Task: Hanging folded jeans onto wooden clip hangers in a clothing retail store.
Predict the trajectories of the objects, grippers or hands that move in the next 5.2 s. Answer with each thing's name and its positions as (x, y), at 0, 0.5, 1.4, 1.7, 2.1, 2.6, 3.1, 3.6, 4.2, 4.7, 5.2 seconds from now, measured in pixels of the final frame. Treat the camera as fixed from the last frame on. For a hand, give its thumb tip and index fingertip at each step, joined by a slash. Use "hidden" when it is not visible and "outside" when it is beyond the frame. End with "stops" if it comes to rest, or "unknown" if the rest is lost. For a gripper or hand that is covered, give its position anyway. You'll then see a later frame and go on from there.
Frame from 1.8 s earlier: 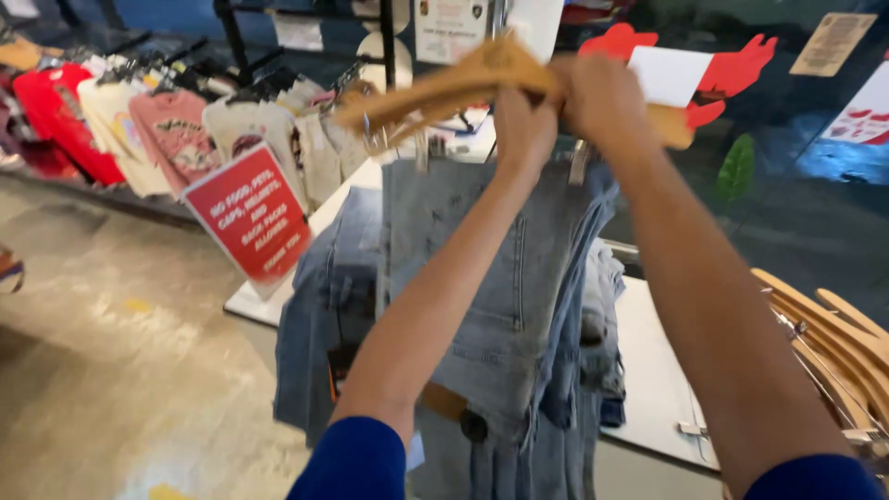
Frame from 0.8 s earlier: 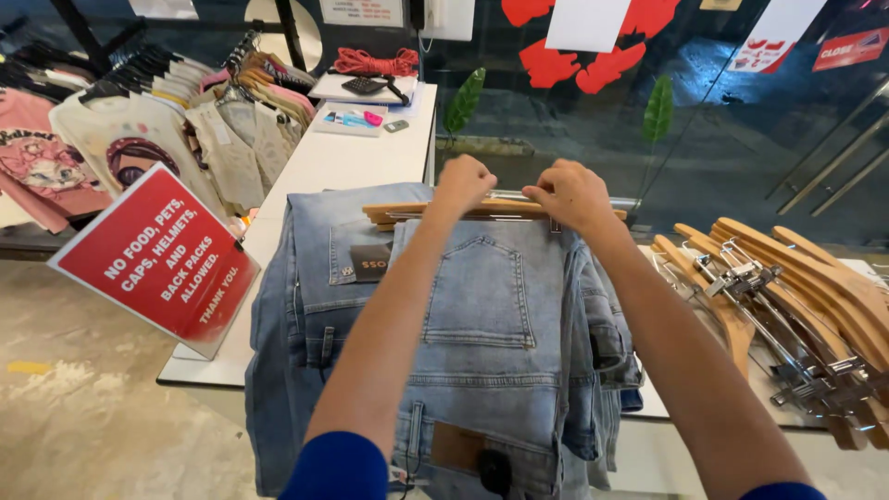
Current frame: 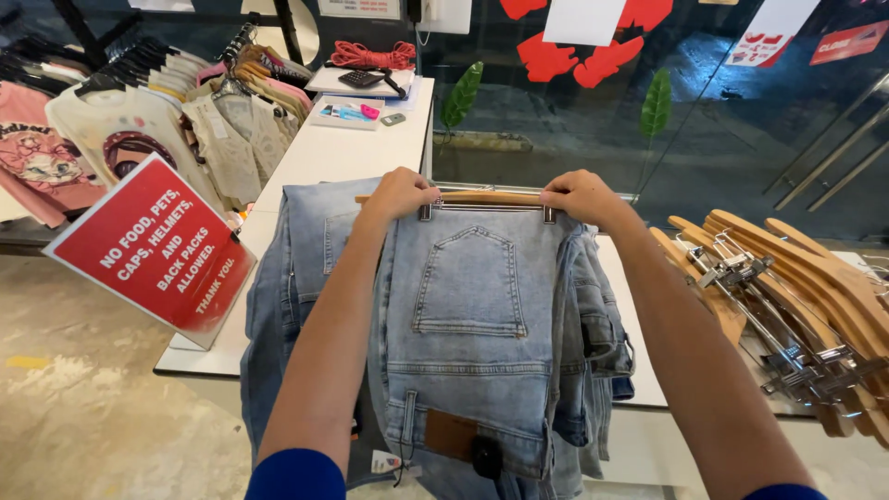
wooden clip hanger: (486, 197) (488, 197) (485, 180) (480, 118) (592, 120) (739, 216) (724, 297) (701, 283) stops
wooden clip hanger: (489, 215) (489, 215) (489, 215) (489, 215) (489, 215) (489, 215) (489, 215) (489, 215) (513, 214) (489, 213) (486, 156)
left hand: (437, 193)/(430, 195) (437, 191)/(431, 192) (432, 204)/(428, 192) (472, 196)/(477, 189) (591, 197)/(598, 188) (728, 282)/(725, 282) (727, 349)/(727, 349) (718, 282)/(721, 280) (509, 206)/(498, 201) (463, 211)/(454, 212) (441, 190)/(429, 205)
right hand: (545, 199)/(546, 199) (544, 196)/(547, 196) (561, 199)/(557, 184) (562, 178)/(566, 151) (671, 211)/(686, 183) (820, 329)/(837, 304) (801, 400)/(808, 371) (747, 303)/(751, 275) (562, 210)/(559, 202) (538, 218)/(540, 205) (557, 180)/(558, 172)

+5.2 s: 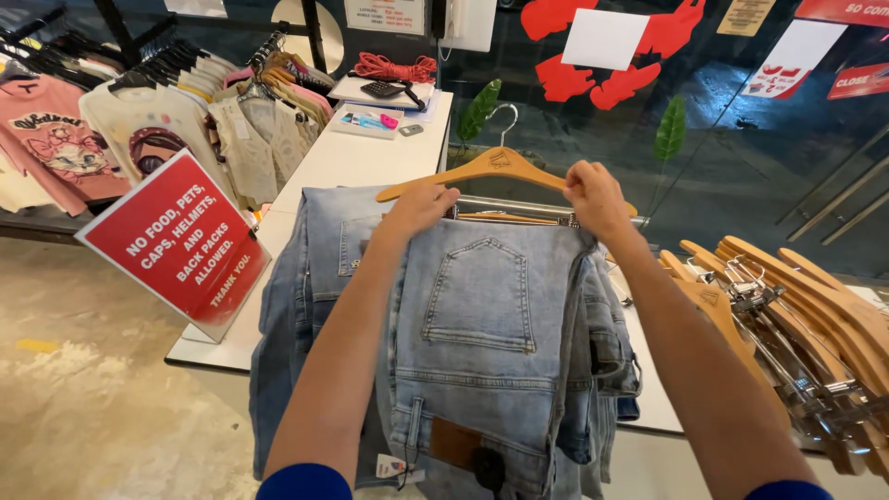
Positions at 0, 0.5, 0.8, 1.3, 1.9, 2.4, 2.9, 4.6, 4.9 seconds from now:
wooden clip hanger: (500, 164) (496, 153) (498, 204) (499, 211) (498, 207) (508, 211) (558, 138) (691, 314) (691, 314)
left hand: (456, 193)/(444, 207) (455, 203)/(448, 203) (455, 202)/(449, 204) (452, 197)/(448, 198) (453, 174)/(450, 178) (460, 216)/(464, 211) (514, 195)/(515, 197) (724, 276)/(728, 273) (558, 219)/(555, 216)
right hand: (569, 189)/(571, 181) (568, 196)/(561, 195) (553, 213)/(558, 213) (557, 204)/(566, 210) (557, 182)/(566, 190) (572, 222)/(561, 211) (636, 201)/(636, 176) unknown

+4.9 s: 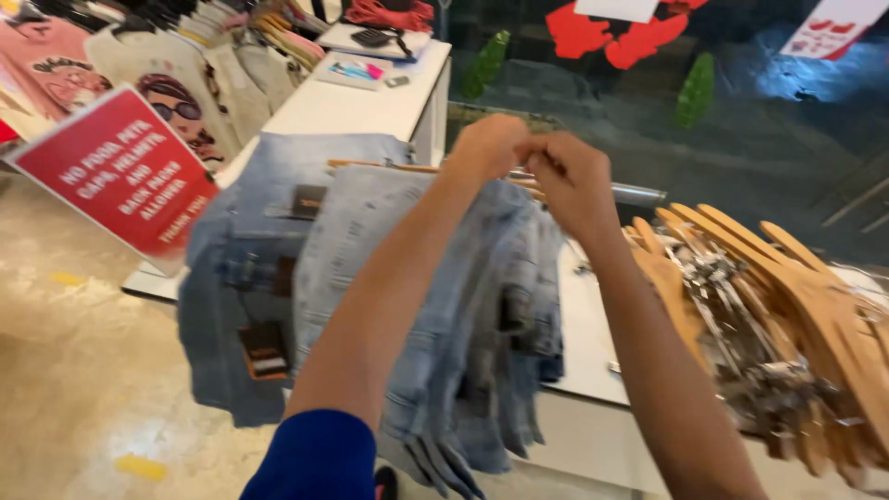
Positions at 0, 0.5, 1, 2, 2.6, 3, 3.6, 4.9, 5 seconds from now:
wooden clip hanger: (431, 169) (422, 153) (427, 155) (430, 161) (421, 132) (477, 78) (797, 233) (680, 223) (680, 223)
left hand: (511, 162)/(510, 158) (397, 152)/(389, 160) (408, 159)/(402, 159) (409, 142)/(401, 150) (399, 156)/(401, 154) (436, 141)/(442, 129) (686, 229)/(683, 229) (437, 180)/(431, 163) (426, 187)/(415, 175)
right hand: (538, 167)/(528, 157) (481, 168)/(490, 178) (490, 169)/(500, 174) (497, 154)/(508, 165) (490, 169)/(511, 178) (529, 144)/(547, 142) (771, 313)/(806, 319) (500, 189)/(502, 188) (497, 190)/(498, 190)

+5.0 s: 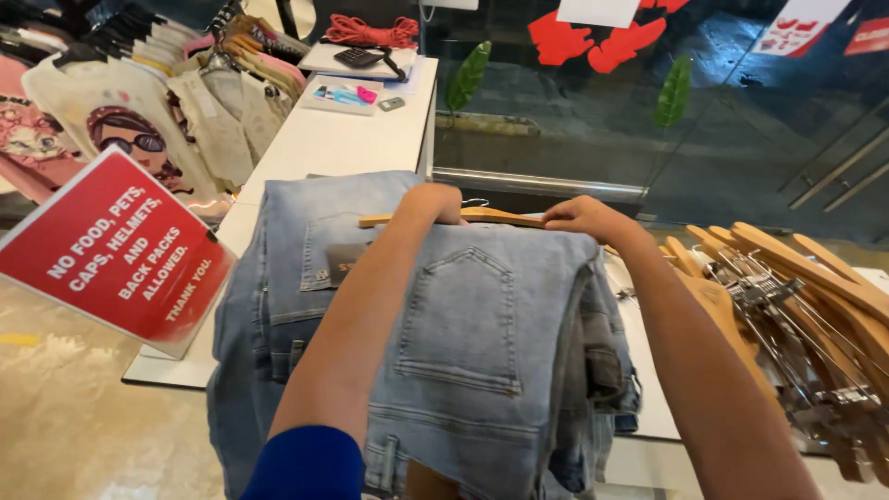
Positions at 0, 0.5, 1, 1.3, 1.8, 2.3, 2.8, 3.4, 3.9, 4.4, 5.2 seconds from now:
wooden clip hanger: (483, 215) (481, 216) (494, 209) (497, 210) (491, 206) (549, 142) (702, 184) outside outside (841, 318) (841, 318)
left hand: (468, 228)/(451, 215) (448, 226)/(431, 217) (449, 189)/(441, 186) (456, 196)/(448, 198) (455, 239)/(464, 236) (490, 181)/(492, 182) (625, 199)/(626, 201) (827, 332)/(823, 328) (812, 319)/(814, 309) (659, 248)/(659, 237) (428, 318)/(370, 263)
right hand: (548, 227)/(545, 224) (546, 228)/(549, 233) (551, 203)/(553, 210) (549, 194)/(552, 206) (538, 237)/(547, 237) (566, 212)/(589, 182) (690, 260)/(731, 240) outside (816, 354)/(845, 337) (666, 264)/(671, 244) (565, 272)/(584, 274)

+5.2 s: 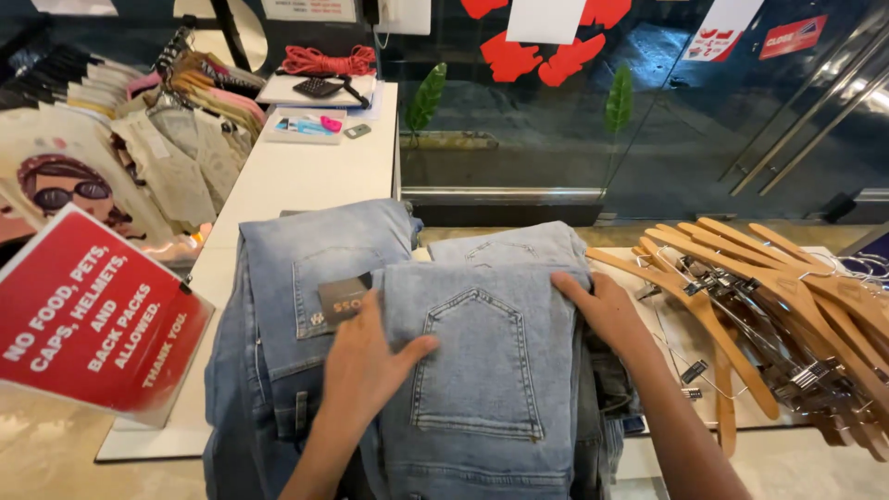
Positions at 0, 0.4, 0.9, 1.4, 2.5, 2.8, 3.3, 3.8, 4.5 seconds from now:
stack of folded light blue jeans: (475, 382) (481, 396) (507, 424) (513, 420) (454, 394) (454, 394) (454, 394) (454, 394) hidden
left hand: (435, 340)/(367, 291) (445, 326)/(374, 278) (450, 374)/(387, 327) (453, 423)/(386, 345) (475, 258)/(458, 233) (455, 332)/(449, 298) outside outside unknown
right hand: (558, 278)/(572, 277) (555, 317)/(578, 269) (586, 350)/(634, 282) (606, 365)/(666, 287) (482, 252)/(466, 213) (474, 324)/(449, 289) outside outside unknown

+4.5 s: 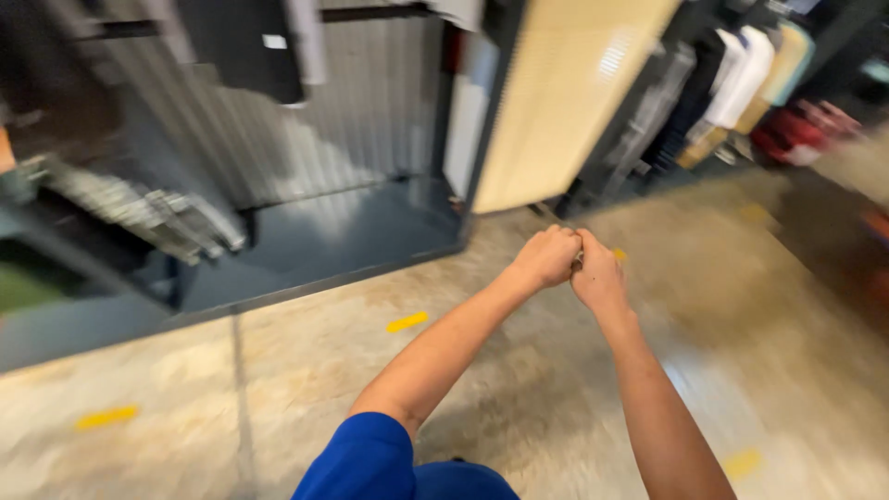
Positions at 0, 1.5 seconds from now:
left hand: (570, 262)/(570, 250) (130, 258)/(118, 249)
right hand: (576, 257)/(575, 229) (135, 255)/(100, 233)

